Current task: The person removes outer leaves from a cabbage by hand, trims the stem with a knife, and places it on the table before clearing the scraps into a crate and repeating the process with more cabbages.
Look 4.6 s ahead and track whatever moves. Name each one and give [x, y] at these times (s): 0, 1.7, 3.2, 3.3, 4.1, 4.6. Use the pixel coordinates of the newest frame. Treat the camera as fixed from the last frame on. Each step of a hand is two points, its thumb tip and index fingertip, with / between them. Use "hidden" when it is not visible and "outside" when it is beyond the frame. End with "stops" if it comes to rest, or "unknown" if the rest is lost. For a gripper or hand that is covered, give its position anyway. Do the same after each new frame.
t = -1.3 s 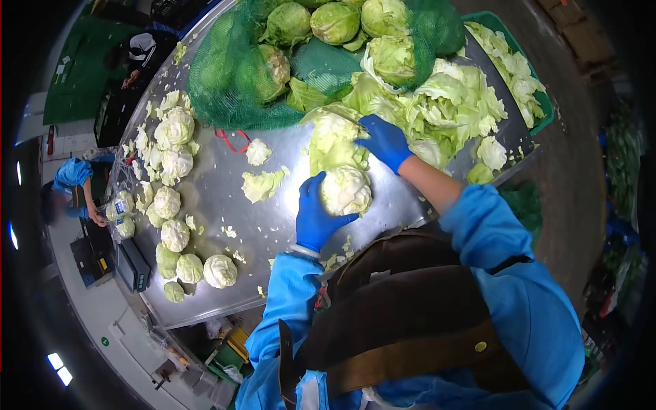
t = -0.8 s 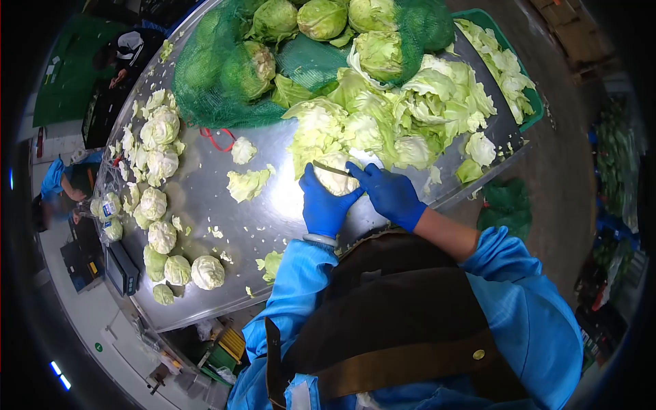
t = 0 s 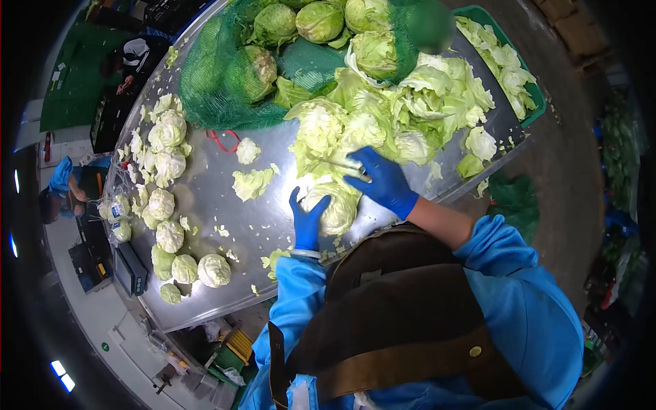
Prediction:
curved knife: [338, 164] [352, 168] [245, 224] [235, 218] [165, 220] [147, 171]
smooth pale green cabbage: [331, 205] [314, 246] [245, 241] [236, 235] [165, 230] [145, 218]
small peeled cabbage: [213, 271] [213, 271] [204, 276] [204, 276] [152, 254] [128, 233]
left hand: [324, 199]/[306, 191] [289, 237]/[322, 212] [221, 287]/[235, 276] [211, 286]/[225, 271] [156, 259]/[160, 247] [155, 248]/[158, 239]
right hand: [348, 179]/[351, 155] [338, 178]/[341, 167] [250, 230]/[255, 244] [239, 223]/[245, 236] [161, 237]/[167, 222] [149, 178]/[142, 165]

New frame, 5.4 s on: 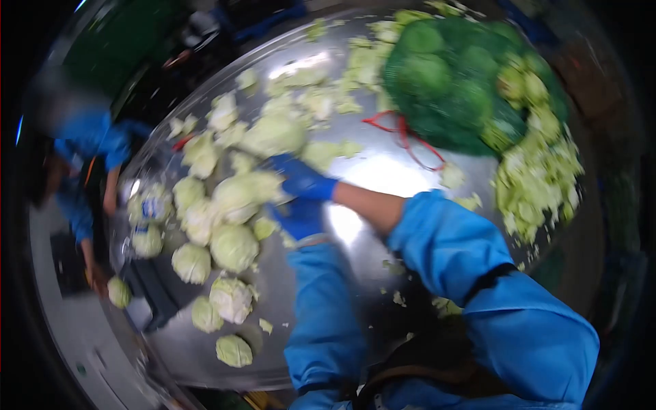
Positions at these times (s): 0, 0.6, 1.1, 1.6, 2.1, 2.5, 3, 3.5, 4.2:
curved knife: hidden hidden [518, 210] [538, 198] [540, 159] [530, 190] hidden hidden hidden
leafy cabbage: [473, 101] [473, 101] [473, 101] [480, 106] [514, 180] [516, 212] [525, 198] [521, 193] [506, 202]
whitish peeled cabbage: [238, 198] [251, 186] stops
left hand: [268, 203]/[282, 179] [379, 274]/[358, 263] [504, 194]/[494, 173] [503, 109]/[492, 88] [531, 187]/[516, 163] [540, 227]/[515, 201] [543, 212]/[530, 181] [542, 207]/[526, 176] [529, 210]/[503, 182]
right hand: [284, 184]/[267, 162] [465, 233]/[458, 223] [529, 209]/[523, 198] [550, 205]/[545, 194] [544, 177]/[534, 173] [540, 214]/[533, 196] [546, 217]/[542, 206] [538, 203]/[536, 202] [523, 196]/[518, 194]

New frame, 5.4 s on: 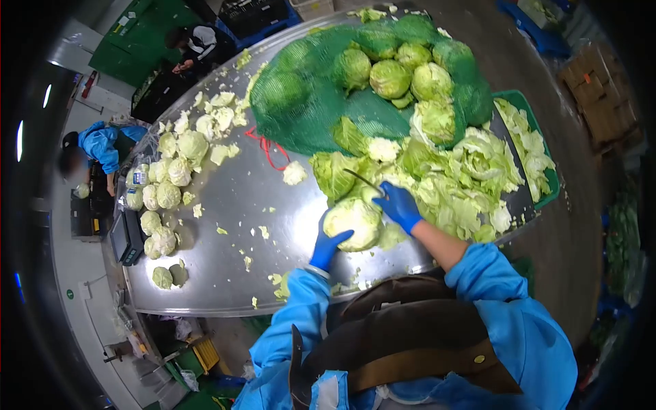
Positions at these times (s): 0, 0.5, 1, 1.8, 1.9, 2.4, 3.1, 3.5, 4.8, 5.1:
curved knife: [366, 182] [350, 193] hidden hidden hidden [352, 178] hidden hidden [365, 182] [354, 182]
leafy cabbage: [353, 223] [358, 218] [359, 225] [361, 229] [354, 224] [353, 216] [352, 210] [359, 226] [356, 234] [349, 242]
left hand: [353, 232]/[335, 209] [367, 222]/[332, 209] [358, 230]/[330, 207] [358, 230]/[338, 201] [348, 220]/[324, 210] [357, 219]/[331, 203] [350, 208]/[330, 200] [362, 237]/[336, 212] [371, 252]/[338, 222] [366, 260]/[333, 235]
right hand: [378, 196]/[384, 189] [369, 204]/[363, 191] [384, 186]/[380, 173] [364, 199]/[360, 181] [360, 214]/[355, 196] [367, 190]/[368, 181] [364, 198]/[352, 186] [368, 180]/[368, 168] [369, 204]/[374, 193] [352, 207]/[356, 198]

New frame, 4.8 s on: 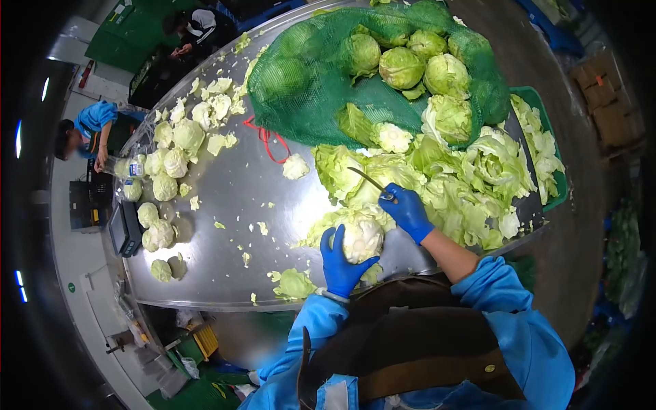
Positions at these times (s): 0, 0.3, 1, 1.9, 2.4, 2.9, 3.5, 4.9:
curved knife: [371, 182] [359, 180] hidden [352, 205] [368, 169] [361, 191] hidden [397, 158]
leafy cabbage: [360, 239] [352, 247] [341, 258] [345, 213] [361, 218] [346, 228] [347, 223] [330, 218]
left hand: [375, 257]/[341, 226] [370, 265]/[336, 239] [323, 242]/[324, 233] [364, 224]/[322, 198] [378, 233]/[336, 205] [368, 244]/[322, 222] [364, 241]/[324, 211] [317, 235]/[308, 204]
right hand: [374, 206]/[381, 194] [357, 207]/[361, 196] [374, 198]/[370, 189] [377, 221]/[368, 205] [379, 193]/[378, 182] [364, 209]/[376, 186] [370, 231]/[374, 207] [394, 197]/[399, 184]

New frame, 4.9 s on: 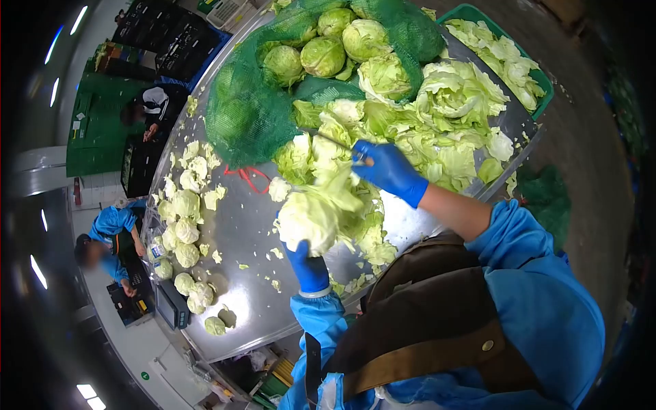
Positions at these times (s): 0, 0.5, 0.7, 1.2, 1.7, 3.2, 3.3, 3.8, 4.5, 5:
curved knife: [336, 143] [345, 176] [347, 178] [352, 182] [357, 187] hidden [341, 181] [373, 142] [354, 158] [356, 138]
leafy cabbage: [309, 222] [319, 224] [315, 219] [315, 215] [333, 215] [350, 227] [350, 229] [333, 240] [344, 232] [350, 218]
left hand: [300, 243]/[287, 218] [291, 239]/[304, 214] [285, 234]/[305, 208] [291, 225]/[309, 201] [313, 223]/[321, 206] [368, 243]/[327, 222] [363, 246]/[327, 226] [320, 248]/[313, 224] [330, 234]/[307, 198] [321, 218]/[333, 201]
right hand: [350, 179]/[352, 165] [368, 195]/[371, 181] [360, 219]/[349, 182] [351, 203]/[346, 165] [349, 202]/[348, 183] [351, 191]/[357, 181] [352, 194]/[359, 185] [375, 162]/[382, 142] [376, 173]/[382, 161] [356, 181]/[358, 176]

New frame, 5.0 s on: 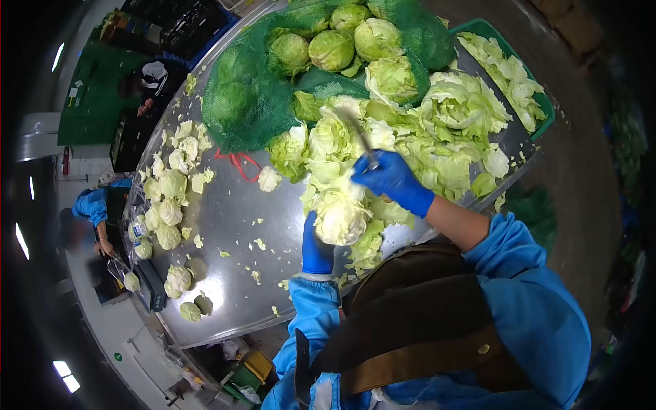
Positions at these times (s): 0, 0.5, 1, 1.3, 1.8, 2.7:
curved knife: [359, 136] [347, 176] [342, 150] [303, 167] [353, 167] [338, 177]
leafy cabbage: [340, 216] [336, 213] [302, 219] [318, 236] [321, 207] [331, 204]
left hand: [312, 213]/[325, 198] [317, 212]/[314, 193] [321, 220]/[318, 198] [306, 222]/[318, 209] [299, 233]/[289, 199] [347, 216]/[307, 194]
right hand: [353, 181]/[356, 175] [340, 182]/[344, 157] [347, 177]/[347, 162] [317, 194]/[313, 168] [351, 195]/[339, 192] [345, 211]/[342, 176]

